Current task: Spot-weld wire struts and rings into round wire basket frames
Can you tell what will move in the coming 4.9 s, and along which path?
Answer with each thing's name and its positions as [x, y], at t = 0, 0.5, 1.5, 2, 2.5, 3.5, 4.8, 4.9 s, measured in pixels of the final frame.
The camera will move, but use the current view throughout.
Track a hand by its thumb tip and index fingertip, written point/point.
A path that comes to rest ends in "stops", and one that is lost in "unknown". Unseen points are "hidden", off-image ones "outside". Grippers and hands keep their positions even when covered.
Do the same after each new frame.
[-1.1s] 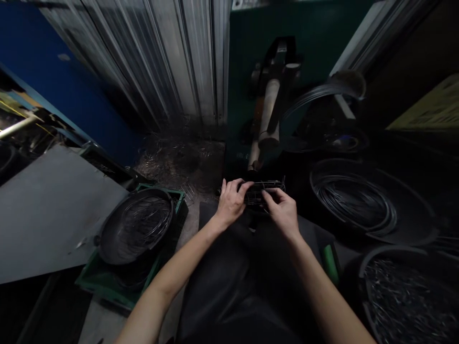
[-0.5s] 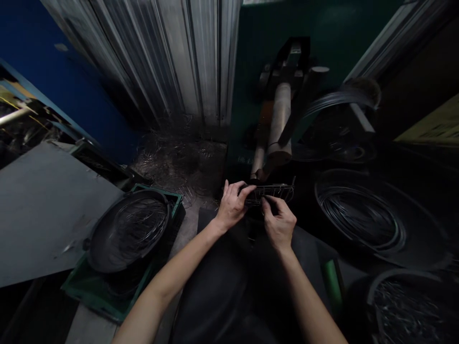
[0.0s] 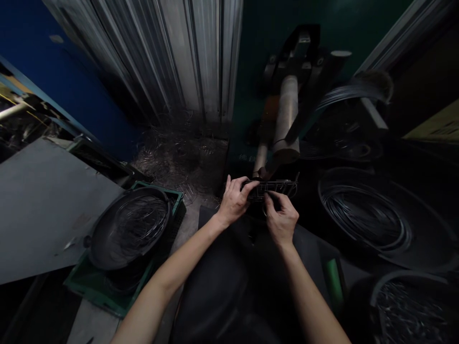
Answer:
oval wire basket frame: [270, 189] [268, 187] [260, 187] [259, 205] [263, 210] [270, 208] [266, 187] [266, 187]
small curved wire hook: [265, 202] [265, 201] [278, 208] [289, 207] [306, 220] hidden hidden hidden
small curved wire hook: hidden hidden hidden hidden hidden [281, 218] [264, 204] [263, 204]
left hand: [243, 198]/[257, 182] [244, 193]/[255, 179] [240, 199]/[228, 176] [235, 214]/[231, 188] [241, 218]/[243, 193] [244, 213]/[260, 194] [246, 196]/[255, 182] [245, 195]/[255, 181]
right hand: [267, 196]/[265, 194] [266, 193]/[265, 191] [400, 284]/[410, 286] unknown

